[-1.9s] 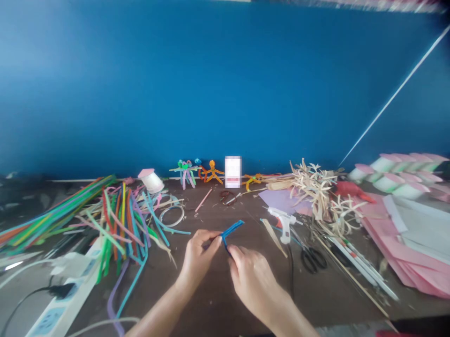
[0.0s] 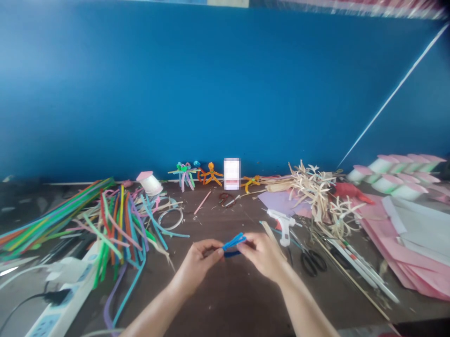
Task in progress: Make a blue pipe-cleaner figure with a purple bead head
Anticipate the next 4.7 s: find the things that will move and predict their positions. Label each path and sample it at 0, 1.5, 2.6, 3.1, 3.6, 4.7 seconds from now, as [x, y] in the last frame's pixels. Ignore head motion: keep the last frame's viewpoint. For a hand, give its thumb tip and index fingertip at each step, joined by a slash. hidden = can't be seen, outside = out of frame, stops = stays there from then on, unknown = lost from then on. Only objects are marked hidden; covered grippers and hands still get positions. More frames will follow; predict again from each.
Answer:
blue pipe-cleaner figure with purple head: [222, 250] [221, 257] [219, 260] [220, 268] [219, 259] [222, 263]
left hand: [224, 249]/[226, 253] [226, 252]/[234, 247] [223, 251]/[225, 256] [226, 257]/[229, 259] [221, 249]/[223, 253] [228, 250]/[228, 259]
right hand: [240, 244]/[239, 253] [243, 249]/[236, 258] [235, 264]/[236, 272] [237, 251]/[238, 262] [233, 266]/[240, 280] [233, 249]/[231, 254]

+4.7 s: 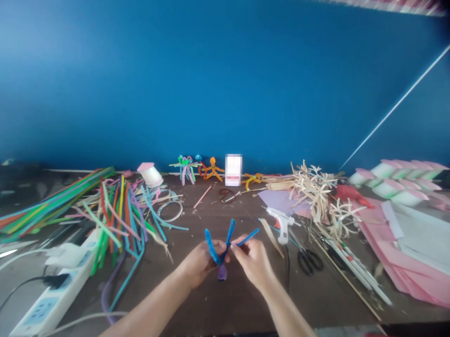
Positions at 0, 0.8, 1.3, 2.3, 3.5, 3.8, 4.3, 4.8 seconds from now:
blue pipe-cleaner figure with purple head: [220, 256] [223, 262] [222, 256] [223, 267] [223, 272] [220, 260] stops
left hand: [227, 245]/[227, 254] [224, 250]/[224, 257] [225, 247]/[230, 247] [229, 256]/[230, 259] [233, 260]/[233, 264] [226, 247]/[227, 249] [225, 241]/[228, 250] [225, 242]/[229, 253]
right hand: [232, 244]/[230, 249] [234, 254]/[227, 253] [236, 252]/[230, 251] [236, 241]/[241, 244] [236, 243]/[239, 246] [238, 245]/[242, 252] [234, 248]/[232, 248] [235, 250]/[232, 243]

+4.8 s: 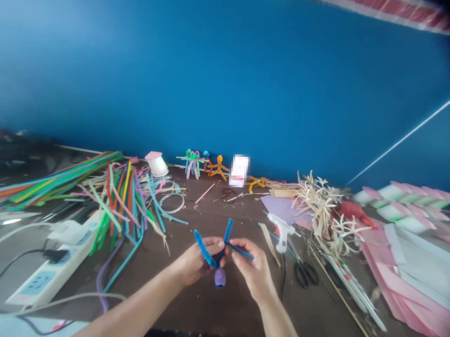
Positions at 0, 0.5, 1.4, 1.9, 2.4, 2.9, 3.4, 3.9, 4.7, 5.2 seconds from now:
blue pipe-cleaner figure with purple head: [217, 258] [214, 267] [222, 260] [218, 281] [217, 283] [218, 281] [221, 265] [223, 260] [216, 275] [220, 260]
left hand: [225, 242]/[227, 254] [224, 249]/[224, 263] [230, 251]/[226, 264] [229, 268]/[225, 276] [231, 272]/[230, 279] [231, 271]/[225, 275] [228, 249]/[226, 256] [226, 244]/[224, 250] [229, 262]/[226, 264] [227, 245]/[227, 252]
right hand: [234, 252]/[232, 244] [234, 258]/[232, 253] [238, 256]/[233, 255] [235, 264]/[234, 265] [232, 259]/[231, 250] [233, 258]/[236, 255] [236, 250]/[240, 253] [231, 253]/[230, 254] [236, 249]/[238, 253] [234, 247]/[237, 256]

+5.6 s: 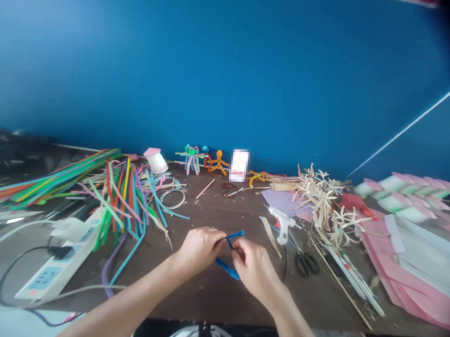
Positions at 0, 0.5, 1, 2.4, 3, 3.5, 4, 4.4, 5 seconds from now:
blue pipe-cleaner figure with purple head: [221, 254] [218, 268] [220, 254] [220, 253] [219, 258] [214, 252] [216, 253] [216, 271] [213, 262]
left hand: [223, 240]/[224, 244] [230, 256]/[231, 260] [223, 242]/[226, 245] [226, 239]/[230, 244] [226, 244]/[226, 251] [228, 240]/[230, 249] [230, 243]/[225, 256] [227, 256]/[223, 262] [228, 249]/[223, 263]
right hand: [237, 253]/[233, 254] [236, 241]/[241, 253] [227, 251]/[231, 264] [233, 241]/[236, 253] [233, 251]/[231, 255] [235, 251]/[230, 251] [237, 252]/[233, 254] [237, 246]/[236, 253] [242, 237]/[237, 236]

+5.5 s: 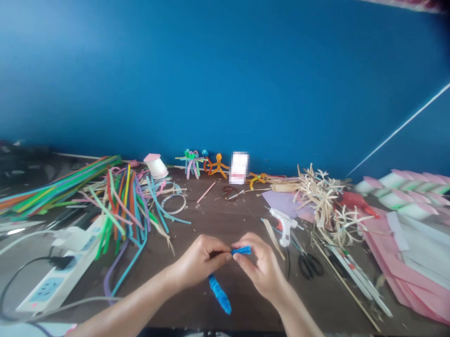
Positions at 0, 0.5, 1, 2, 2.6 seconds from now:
blue pipe-cleaner figure with purple head: [217, 268] [220, 260] [214, 258] [218, 257] [217, 269]
left hand: [232, 254]/[229, 268] [231, 245]/[230, 255] [232, 250]/[231, 263] [230, 251]/[227, 264] [233, 260]/[232, 272]
right hand: [237, 255]/[233, 250] [238, 249]/[237, 258] [235, 255]/[234, 256] [240, 250]/[239, 237] [236, 258]/[235, 260]

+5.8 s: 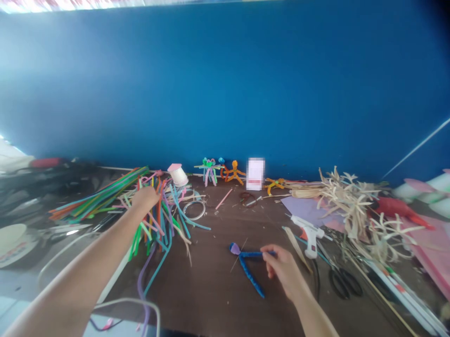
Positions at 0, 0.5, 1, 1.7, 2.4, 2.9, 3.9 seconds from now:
blue pipe-cleaner figure with purple head: [247, 262] [248, 263] [247, 261] [251, 263] [243, 253] [242, 256] [244, 260]
long blue pipe cleaner: hidden hidden hidden [300, 291] [292, 292] [290, 300] [287, 306]
right hand: [263, 252]/[261, 251] [263, 252]/[261, 251] [266, 249]/[265, 241] [301, 240]/[291, 239] [269, 250]/[263, 245] [264, 255]/[258, 248] [262, 262]/[256, 254]

